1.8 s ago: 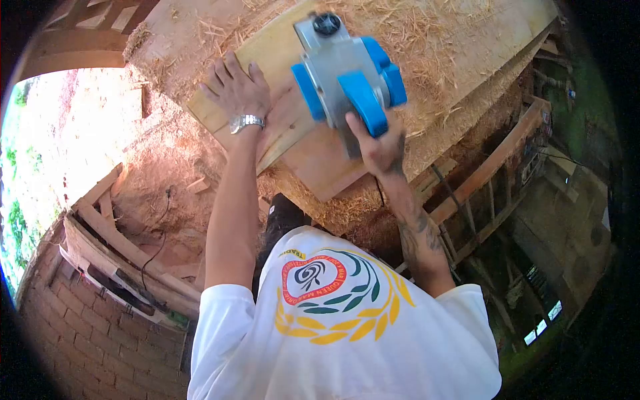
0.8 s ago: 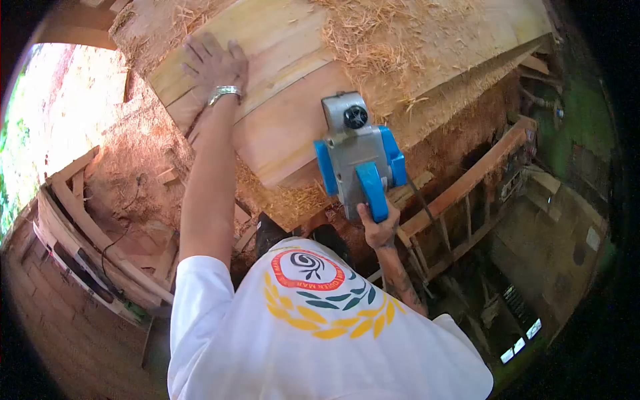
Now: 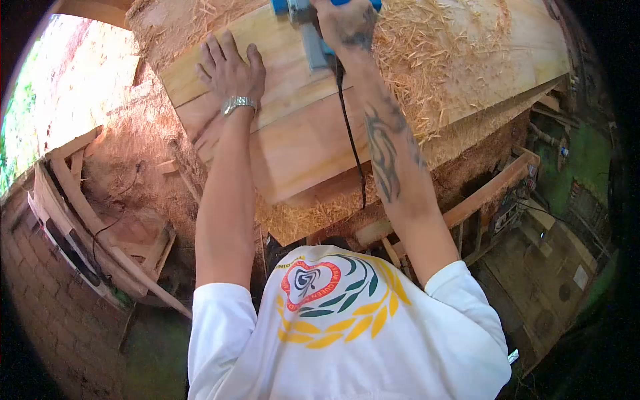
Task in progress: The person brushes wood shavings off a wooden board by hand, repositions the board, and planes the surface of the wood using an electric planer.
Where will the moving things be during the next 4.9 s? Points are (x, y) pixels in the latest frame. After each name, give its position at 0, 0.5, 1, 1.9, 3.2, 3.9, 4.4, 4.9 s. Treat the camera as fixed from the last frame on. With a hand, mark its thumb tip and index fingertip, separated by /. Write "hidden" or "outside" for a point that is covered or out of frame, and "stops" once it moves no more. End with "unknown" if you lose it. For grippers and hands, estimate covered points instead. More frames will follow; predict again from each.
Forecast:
blue and grey electric planer: (320, 10) (381, 182) (379, 80) (358, 186) (325, 133) (384, 161) (414, 80) (413, 55)
left hand: (253, 47)/(226, 31) (253, 48)/(225, 32) (253, 47)/(225, 32) (254, 49)/(226, 32) (240, 50)/(226, 33) (251, 51)/(230, 34) (303, 47)/(265, 29) (304, 47)/(267, 29)
right hand: outside (376, 226)/(383, 222) (382, 109)/(385, 126) (350, 236)/(360, 228) (315, 186)/(326, 181) (378, 199)/(382, 196) (409, 109)/(409, 112) (407, 70)/(407, 74)

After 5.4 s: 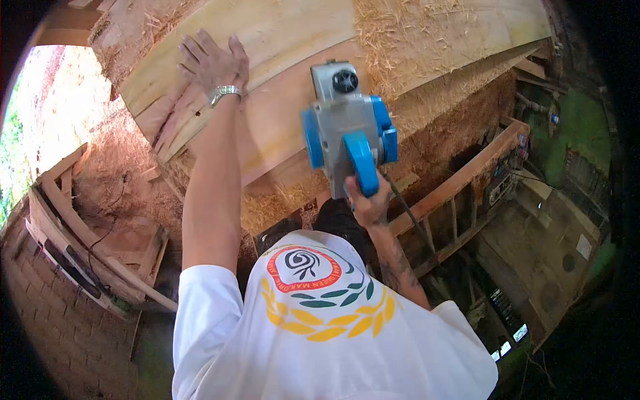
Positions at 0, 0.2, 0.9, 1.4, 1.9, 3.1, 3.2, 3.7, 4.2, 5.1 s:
blue and grey electric planer: (348, 130) (328, 63) (324, 107) (302, 56) outside (353, 42) (371, 101) (368, 55) outside outside
left hand: (234, 38)/(198, 30) (233, 38)/(197, 30) (223, 43)/(199, 32) (216, 43)/(201, 30) (216, 43)/(202, 31) (223, 43)/(203, 31) (224, 43)/(203, 31) (223, 42)/(203, 30) (224, 41)/(203, 30) (268, 2)/outside
right hand: (346, 177)/(352, 172) (329, 99)/(335, 102) (324, 156)/(332, 151) (301, 94)/(311, 94) (278, 7)/(288, 11) (360, 65)/(363, 67) (375, 140)/(378, 141) (371, 84)/(378, 98) outside outside

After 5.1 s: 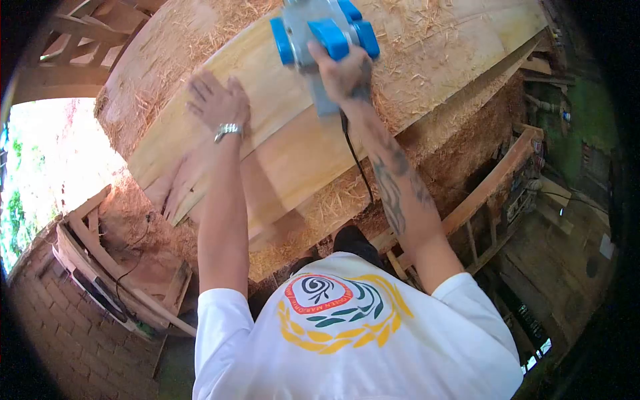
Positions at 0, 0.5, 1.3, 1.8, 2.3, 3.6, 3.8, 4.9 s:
blue and grey electric planer: (320, 38) (351, 101) (334, 9) (393, 149) (368, 45) (378, 3) outside outside
left hand: (228, 83)/(198, 76) (235, 70)/(203, 64) stops
right hand: (310, 45)/(325, 50) (351, 136)/(358, 129) (332, 3)/(342, 12) (396, 187)/(401, 191) (376, 63)/(382, 76) (389, 11)/(394, 24) outside outside

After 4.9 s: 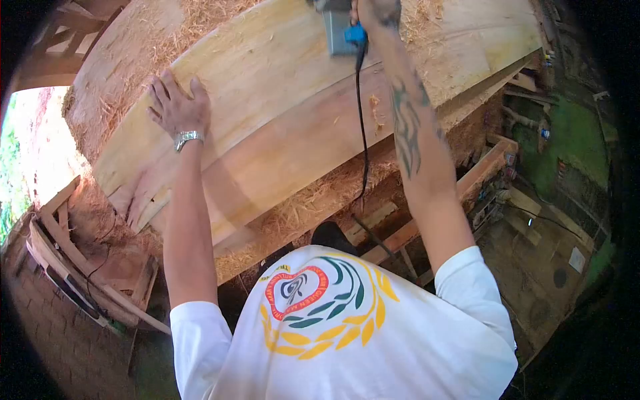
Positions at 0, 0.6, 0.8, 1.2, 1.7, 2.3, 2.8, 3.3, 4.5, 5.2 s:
blue and grey electric planer: (343, 10) (340, 187) (335, 160) (290, 47) (305, 206) (229, 34) (289, 200) (202, 52) (170, 94) (170, 160)
right hand: outside (338, 233)/(344, 232) (334, 211)/(339, 211) (292, 4)/(294, 15) (303, 251)/(313, 246) (223, 33)/(241, 33) (291, 246)/(300, 240) (194, 66)/(215, 67) (171, 112)/(192, 116) (182, 192)/(194, 183)

